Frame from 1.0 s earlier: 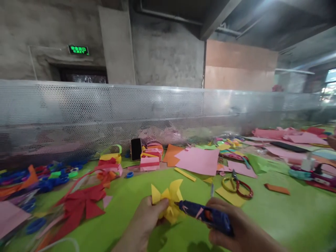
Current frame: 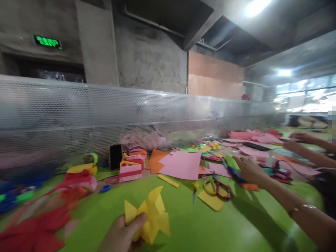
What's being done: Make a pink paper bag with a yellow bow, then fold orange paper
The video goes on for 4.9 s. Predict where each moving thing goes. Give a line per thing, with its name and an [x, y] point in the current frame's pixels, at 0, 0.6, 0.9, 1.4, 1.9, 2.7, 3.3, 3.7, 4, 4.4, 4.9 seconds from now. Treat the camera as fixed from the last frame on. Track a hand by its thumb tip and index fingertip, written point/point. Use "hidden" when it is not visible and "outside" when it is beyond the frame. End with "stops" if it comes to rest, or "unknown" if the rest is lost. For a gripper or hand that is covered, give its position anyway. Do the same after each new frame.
yellow paper bow: [149, 216] [146, 217] [148, 220] [145, 221] [147, 221] [151, 234] [152, 236] [153, 236] [151, 235] [150, 231] [150, 231]
dark blue hot glue gun: [235, 174] [226, 186] stops
left hand: [147, 211]/[144, 213] [145, 212]/[144, 213] [147, 211]/[144, 214] [148, 213]/[148, 215] [146, 214]/[144, 214] [151, 225]/[149, 221] [154, 224]/[153, 223] [158, 229]/[157, 228] [154, 233]/[154, 227] [150, 230]/[151, 223] [150, 233]/[151, 221]
right hand: [233, 167]/[225, 163] [150, 194]/[149, 192] [154, 196]/[153, 202] [150, 213]/[153, 220] [154, 208]/[151, 208] [155, 223]/[157, 233] [155, 224]/[160, 234] [158, 223]/[161, 234] [153, 228]/[156, 237] [156, 222]/[149, 192] [157, 223]/[146, 202]

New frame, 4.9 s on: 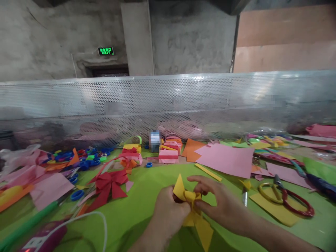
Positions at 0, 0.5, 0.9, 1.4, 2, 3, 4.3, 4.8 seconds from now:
yellow paper bow: [192, 206] [193, 207] [193, 206] [194, 206] [192, 205] [202, 188] [193, 190] [191, 197]
right hand: [198, 202]/[186, 181] [201, 208]/[185, 184] [202, 210]/[184, 189] [200, 210]/[184, 188] [200, 205]/[184, 193] [206, 186]/[197, 173] [193, 197]/[188, 188] [191, 193]/[191, 194]

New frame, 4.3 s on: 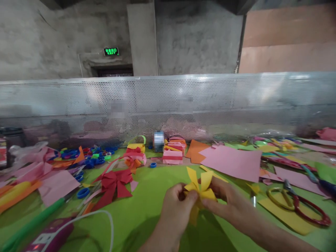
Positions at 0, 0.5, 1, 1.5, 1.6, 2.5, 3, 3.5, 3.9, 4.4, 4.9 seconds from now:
yellow paper bow: [200, 192] [198, 199] [195, 197] [187, 196] [187, 196] [189, 197] [193, 198] [193, 198] [195, 199] [196, 198] [200, 201]
left hand: [200, 193]/[199, 191] [201, 199]/[194, 190] [197, 196]/[194, 190] [189, 190]/[187, 185] [188, 190]/[186, 186] [193, 195]/[190, 188] [196, 195]/[194, 191] [197, 207]/[197, 195] [204, 205]/[202, 200] [198, 206]/[200, 203] [195, 211]/[200, 213]
right hand: [200, 199]/[195, 190] [198, 195]/[198, 196] [204, 208]/[195, 191] [207, 184]/[225, 200] [206, 190]/[221, 205] [198, 203]/[195, 206] [202, 198]/[198, 205] [204, 196]/[201, 204] [203, 194]/[203, 203] [206, 195]/[204, 200] [212, 202]/[210, 205]

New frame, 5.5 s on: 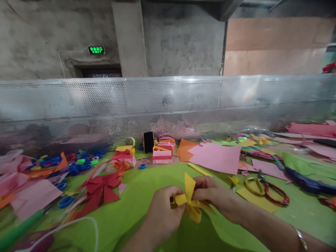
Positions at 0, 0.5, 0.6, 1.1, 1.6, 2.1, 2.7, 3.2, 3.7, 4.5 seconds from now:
yellow paper bow: [190, 201] [190, 201] [191, 203] [194, 207] [189, 201] [182, 194] [187, 199] [188, 196] [189, 199] [183, 196]
left hand: [185, 207]/[190, 204] [188, 207]/[188, 199] [190, 206]/[187, 199] [195, 211]/[193, 207] [188, 199]/[185, 195] [187, 193]/[183, 193] [186, 203]/[186, 196] [181, 205]/[186, 192] [187, 210]/[189, 188] [185, 199]/[184, 196]
right hand: [193, 200]/[189, 197] [192, 199]/[188, 195] [192, 199]/[189, 195] [193, 205]/[190, 200] [187, 196]/[185, 195] [190, 187]/[190, 193] [189, 204]/[187, 203] [188, 206]/[187, 202] [191, 208]/[186, 206] [189, 201]/[182, 176]

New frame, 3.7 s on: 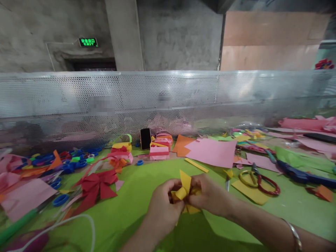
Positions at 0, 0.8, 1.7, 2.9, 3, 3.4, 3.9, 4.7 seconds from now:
left hand: [183, 204]/[186, 183] [182, 194]/[180, 191] [183, 189]/[181, 193] [182, 189]/[187, 190] [178, 189]/[184, 191] [179, 193]/[181, 192] [182, 194]/[181, 195] [183, 188]/[178, 191]
right hand: [187, 202]/[182, 200] [186, 195]/[179, 171] [185, 191]/[178, 172] [188, 184]/[188, 186] [187, 184]/[191, 193] [192, 189]/[188, 194] [190, 188]/[183, 187] [183, 193]/[176, 183]

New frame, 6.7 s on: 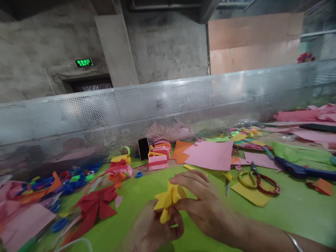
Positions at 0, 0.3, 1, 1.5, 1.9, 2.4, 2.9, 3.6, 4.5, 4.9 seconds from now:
yellow paper bow: [170, 199] [168, 201] [170, 197] [169, 197] [167, 201] [172, 199] [173, 201] [176, 201] [176, 202] [174, 207]
right hand: [185, 200]/[177, 209] [178, 202]/[177, 209] [188, 211]/[189, 218] [181, 192]/[173, 186] [181, 215]/[177, 219] [177, 220]/[183, 228] [180, 205]/[179, 215] [179, 198]/[181, 209] [181, 194]/[181, 203] [183, 207]/[179, 210]

